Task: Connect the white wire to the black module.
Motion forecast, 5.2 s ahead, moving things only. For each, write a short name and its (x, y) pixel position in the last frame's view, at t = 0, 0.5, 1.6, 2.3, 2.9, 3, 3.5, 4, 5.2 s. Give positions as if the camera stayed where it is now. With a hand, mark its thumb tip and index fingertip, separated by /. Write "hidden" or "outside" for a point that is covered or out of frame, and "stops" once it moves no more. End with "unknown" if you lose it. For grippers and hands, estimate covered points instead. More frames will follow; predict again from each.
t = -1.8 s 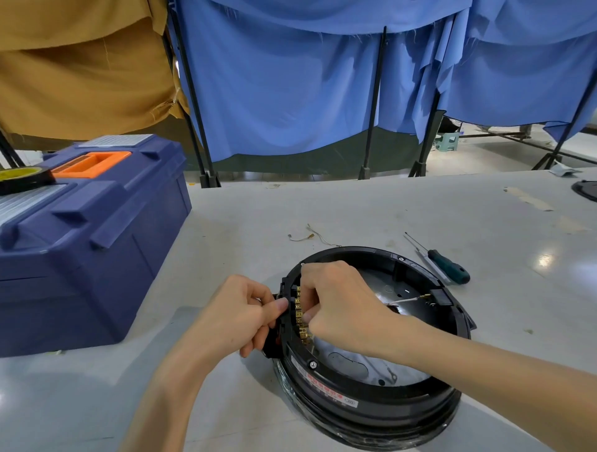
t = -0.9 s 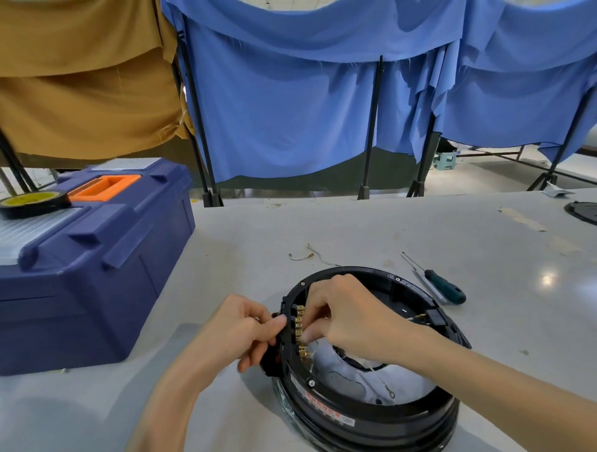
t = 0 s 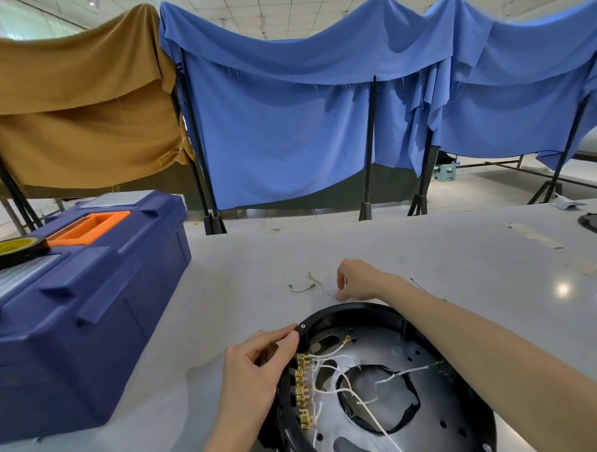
long white wire with brass terminals: (322, 287) (336, 254) (310, 322) (307, 324) (318, 374) (317, 376) (317, 416) (317, 417) (313, 422)
left hand: (300, 337)/(302, 324) (297, 334)/(300, 326) (267, 326)/(270, 316) (285, 326)/(285, 332) (309, 366)/(305, 385) (306, 375)/(297, 386) (291, 417)/(272, 437) (291, 407)/(270, 437) (288, 406)/(266, 441)
right hand: (342, 294)/(345, 289) (359, 255)/(355, 258) (338, 310)/(338, 313) (307, 325)/(302, 299) (309, 368)/(308, 368) (315, 378)/(311, 377) (319, 409)/(322, 417) (321, 409)/(323, 417) (306, 413)/(311, 416)

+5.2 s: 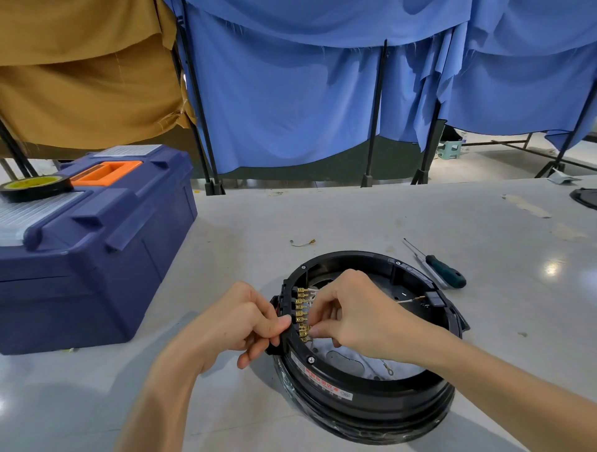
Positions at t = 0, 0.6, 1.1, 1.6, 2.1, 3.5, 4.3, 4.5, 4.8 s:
long white wire with brass terminals: (311, 334) (390, 305) (386, 306) (310, 329) (388, 293) (314, 327) (309, 329) (313, 329) (329, 317)
left hand: (290, 325)/(271, 346) (288, 326)/(272, 346) (288, 323)/(272, 343) (290, 321)/(273, 342) (290, 321)/(273, 343) (293, 321)/(276, 342) (289, 322)/(274, 342) (293, 318)/(278, 339) (297, 316)/(281, 338)
right hand: (305, 330)/(309, 332) (323, 325)/(311, 329) (312, 325)/(305, 329) (315, 327)/(313, 328) (327, 322)/(311, 329) (322, 327)/(325, 330) (317, 329)/(318, 332) (320, 326)/(321, 328) (335, 317)/(336, 324)

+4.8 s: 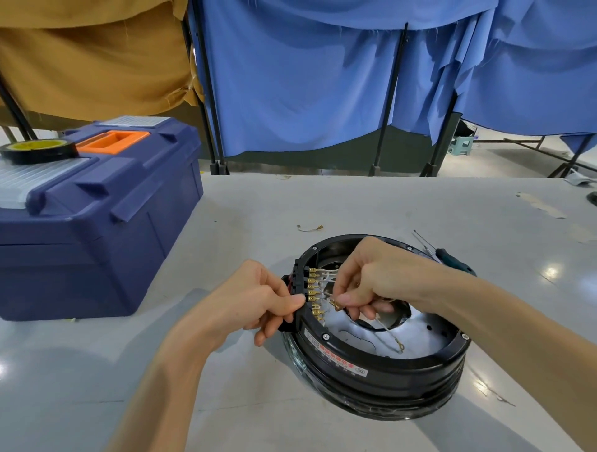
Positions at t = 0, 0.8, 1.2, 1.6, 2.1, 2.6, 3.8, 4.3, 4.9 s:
long white wire with brass terminals: (337, 304) (337, 278) (337, 272) (337, 270) (348, 274) (354, 270) (367, 249) (346, 244) (349, 252)
left hand: (304, 301)/(288, 322) (329, 280)/(327, 286) (323, 274)/(323, 273) (335, 271)/(328, 267) (343, 273)/(352, 272) (352, 275)/(354, 275) (371, 257)/(371, 243) (329, 207)/(332, 211) (352, 228)/(354, 230)
right hand: (344, 304)/(344, 312) (335, 277)/(337, 279) (341, 274)/(343, 284) (340, 274)/(341, 284) (350, 275)/(354, 288) (363, 274)/(363, 288) (361, 260)/(372, 269) (353, 257)/(349, 264) (349, 278)/(351, 278)

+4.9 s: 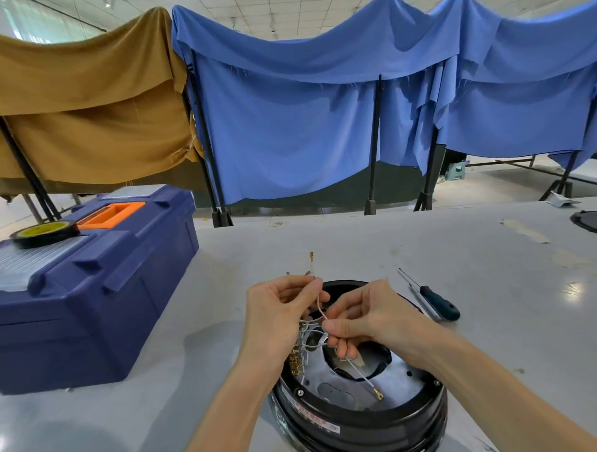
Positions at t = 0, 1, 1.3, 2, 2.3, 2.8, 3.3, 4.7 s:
long white wire with brass terminals: (319, 304) (350, 305) (360, 324) (376, 325) (373, 318) (387, 334) stops
round black appliance base with terminals: (357, 363) (357, 363) (357, 361) (341, 358) stops
left hand: (320, 281)/(322, 282) (351, 302)/(350, 307) (361, 318)/(361, 325) (371, 318)/(374, 328) (369, 312)/(367, 321) (382, 329)/(381, 339) (383, 329)/(384, 338) (383, 327)/(374, 329)
right hand: (320, 330)/(324, 330) (350, 297)/(357, 302) (380, 279)/(371, 285) (371, 290)/(357, 285) stops

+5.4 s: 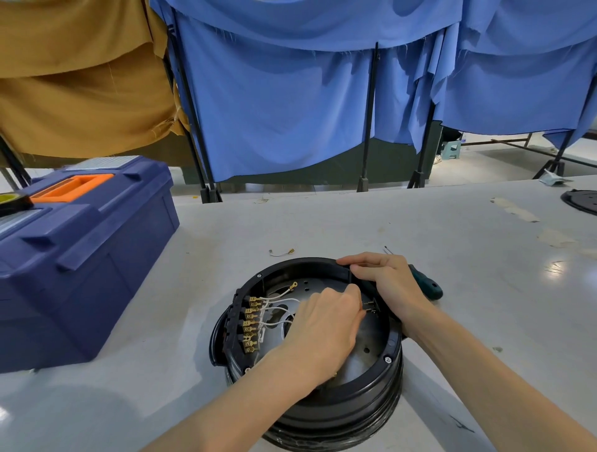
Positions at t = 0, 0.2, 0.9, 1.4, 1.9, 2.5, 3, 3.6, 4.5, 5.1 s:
long white wire with brass terminals: (366, 311) (367, 312) (368, 310) (368, 310) (368, 309) hidden hidden (337, 339) stops
short wire with brass terminals: (282, 254) (282, 254) (282, 254) (282, 254) (282, 254) (282, 254) (282, 254) (282, 254) (273, 257) (263, 252)
left hand: (364, 301)/(353, 299) (355, 301)/(352, 303) (352, 317)/(349, 316) (345, 303)/(342, 318) (345, 306)/(339, 318) (350, 305)/(344, 319) (352, 314)/(342, 319) (269, 250)/(267, 267) (265, 259)/(270, 259) (253, 254)/(255, 245)
right hand: (352, 271)/(338, 264) (352, 271)/(338, 264) (353, 271)/(338, 265) (352, 271)/(339, 264) (353, 271)/(338, 264) (353, 271)/(338, 264) (352, 271)/(337, 265) (346, 268)/(334, 260) (334, 262)/(331, 265) (336, 288)/(332, 280)

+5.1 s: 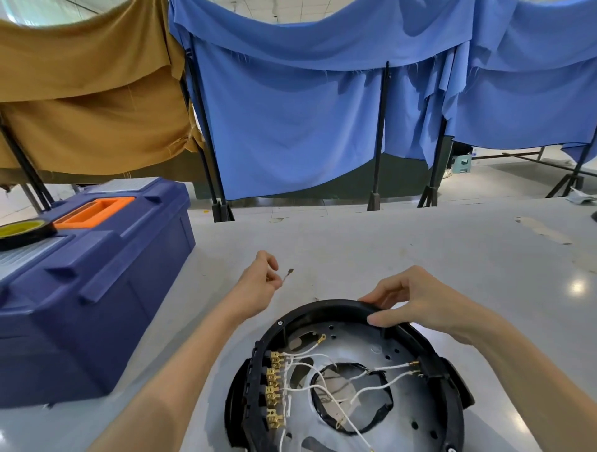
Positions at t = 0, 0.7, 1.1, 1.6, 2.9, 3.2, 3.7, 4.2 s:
short wire with brass terminals: (284, 278) (353, 283) (351, 309) (351, 324) (334, 332) (337, 329) (324, 345) (303, 395)
left hand: (273, 279)/(276, 270) (337, 291)/(328, 276) (305, 313)/(308, 308) (305, 313)/(312, 309) (324, 312)/(324, 330) (325, 309)/(332, 329) (308, 315)/(304, 330) (249, 346)/(217, 396)
right hand: (367, 321)/(362, 312) (370, 263)/(365, 273) (347, 300)/(345, 309) (346, 316)/(339, 325) (333, 338)/(335, 341) (341, 332)/(343, 338) (323, 346)/(323, 346) (274, 412)/(275, 413)

